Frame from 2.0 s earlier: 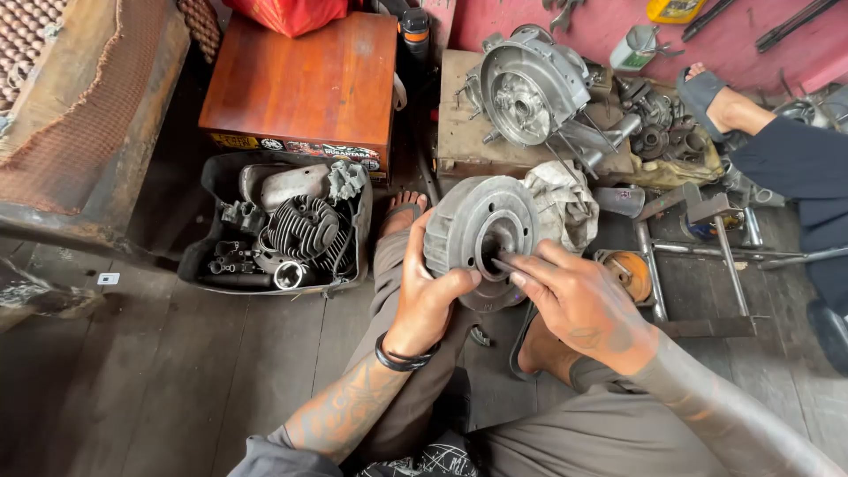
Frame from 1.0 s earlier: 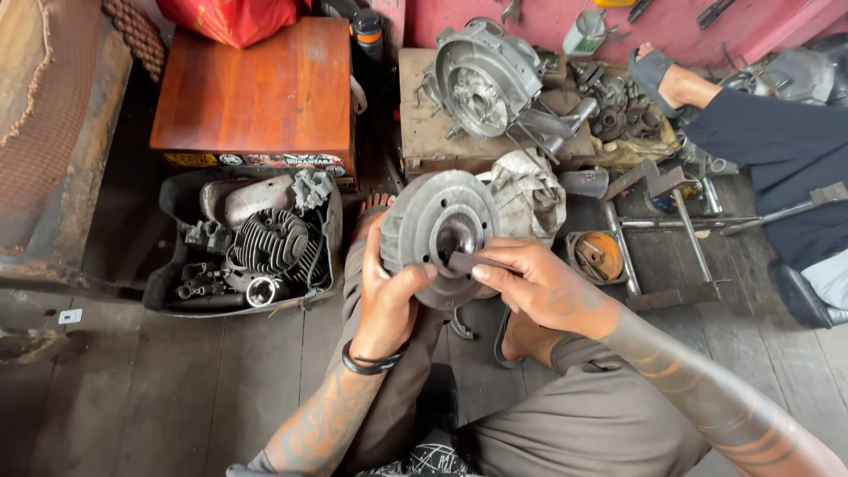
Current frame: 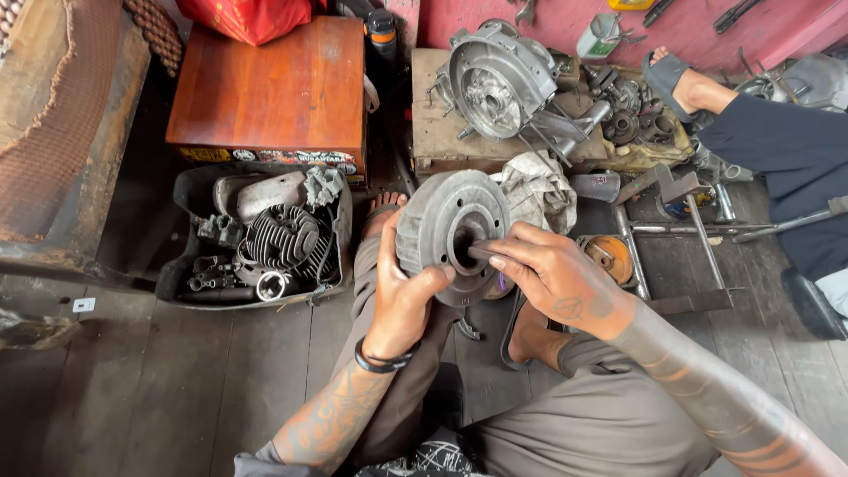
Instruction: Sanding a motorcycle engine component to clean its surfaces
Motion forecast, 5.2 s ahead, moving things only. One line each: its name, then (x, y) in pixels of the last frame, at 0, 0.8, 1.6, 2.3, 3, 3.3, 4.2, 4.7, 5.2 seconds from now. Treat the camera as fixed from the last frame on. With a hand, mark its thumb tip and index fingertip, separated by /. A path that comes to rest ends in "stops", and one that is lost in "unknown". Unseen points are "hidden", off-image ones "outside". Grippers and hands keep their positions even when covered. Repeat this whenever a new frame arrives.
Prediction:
finned metal flywheel: (454, 235) (451, 233) (445, 233) (446, 229) (451, 234) (450, 244) (444, 275) (472, 315) (465, 287)
folded reddish-brown sandpaper: (482, 253) (476, 253) (468, 250) (470, 252) (476, 254) (475, 260) (654, 212) (709, 199) (680, 236)
left hand: (452, 273)/(422, 206) (450, 268)/(418, 207) (447, 265)/(410, 206) (446, 262)/(412, 206) (450, 268)/(415, 210) (454, 279)/(417, 215) (385, 300)/(404, 252) (395, 328)/(436, 286) (414, 300)/(435, 251)
right hand: (500, 252)/(478, 247) (489, 259)/(473, 258) (482, 258)/(472, 245) (484, 252)/(473, 234) (488, 258)/(480, 262) (484, 258)/(468, 256) (661, 212)/(642, 200) (716, 204)/(690, 185) (686, 250)/(679, 254)

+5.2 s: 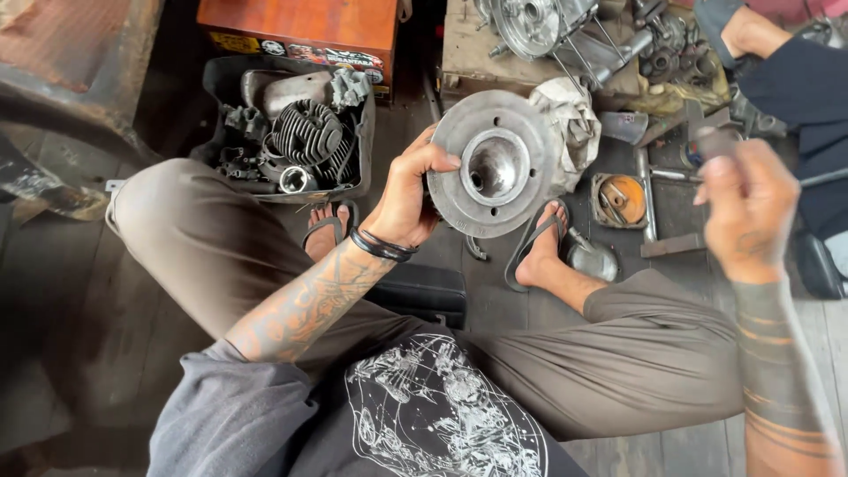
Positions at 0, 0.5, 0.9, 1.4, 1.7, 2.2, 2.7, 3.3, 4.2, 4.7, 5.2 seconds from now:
finned metal flywheel: (493, 163) (475, 179) (453, 159) (430, 157) (453, 161) (508, 101) (529, 121) (549, 114) (552, 110) (541, 99) (551, 108)
folded reddish-brown sandpaper: (716, 148) (475, 193) (465, 192) (536, 172) (619, 122) (627, 97) (664, 73) (653, 53) (567, 145) (550, 134) (556, 145)
left hand: (444, 163)/(469, 128) (451, 178)/(462, 137) (437, 172)/(445, 114) (405, 124)/(421, 132) (410, 120)/(430, 130) (447, 30)/(475, 35) (457, 104)/(481, 97) (480, 98)/(517, 93) (510, 122)/(529, 78) (498, 107)/(515, 67) (507, 111)/(530, 76)
right hand: (718, 162)/(709, 168) (485, 206)/(476, 167) (476, 204)/(469, 190) (537, 179)/(528, 195) (613, 129)/(604, 139) (625, 102)/(608, 116) (662, 81)/(652, 74) (649, 61)/(651, 39) (573, 140)/(557, 125) (561, 133)/(550, 116) (567, 145)/(551, 124)

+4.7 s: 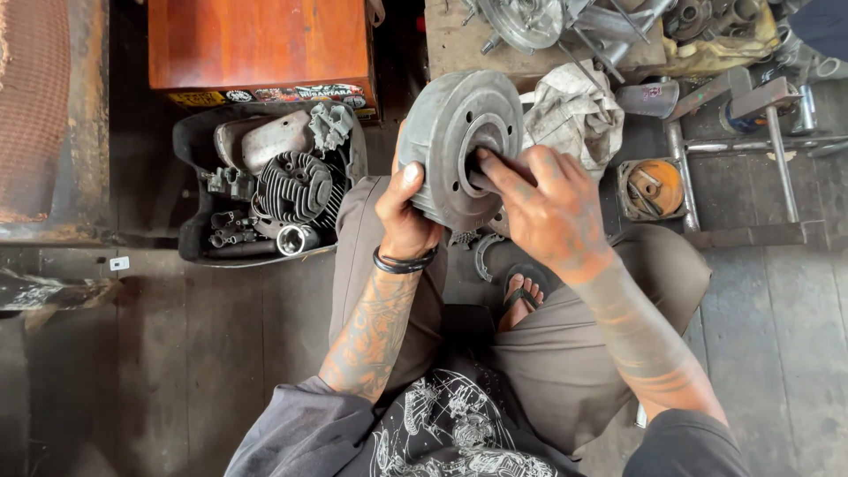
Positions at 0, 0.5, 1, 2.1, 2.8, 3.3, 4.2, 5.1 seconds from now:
finned metal flywheel: (462, 150) (476, 156) (466, 161) (449, 162) (454, 168) (453, 174) (457, 173) (461, 172)
left hand: (412, 174)/(427, 117) (425, 173)/(446, 122) (413, 149)/(438, 143) (417, 161)/(428, 126) (406, 152)/(424, 131) (414, 148)/(426, 116) (421, 146)/(441, 132) (425, 143)/(441, 118)
right hand: (495, 181)/(481, 158) (505, 191)/(484, 169) (507, 200)/(484, 185) (483, 195)/(473, 183) (499, 189)/(476, 186) (497, 190)/(478, 179) (492, 191)/(479, 180) (504, 186)/(491, 177)

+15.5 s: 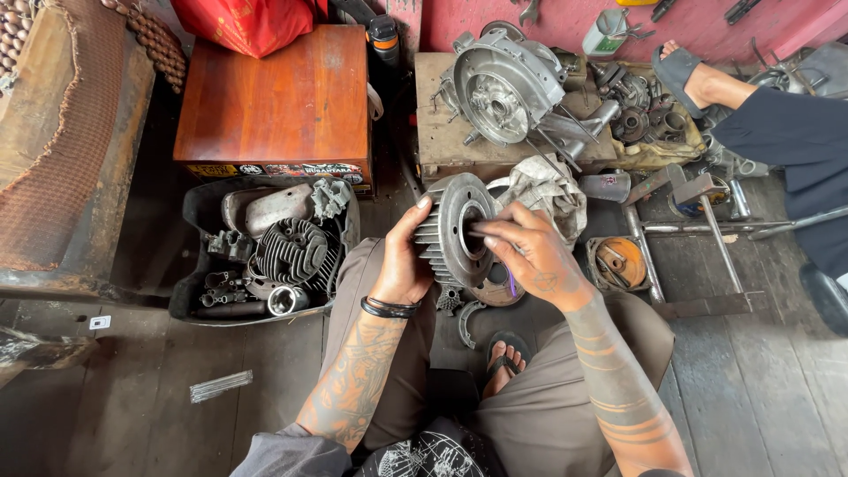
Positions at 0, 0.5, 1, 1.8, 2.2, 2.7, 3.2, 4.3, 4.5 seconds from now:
right hand: (485, 240)/(477, 231) (489, 251)/(474, 251) (490, 254)/(478, 250) (487, 251)/(474, 244) (492, 246)/(479, 237) stops

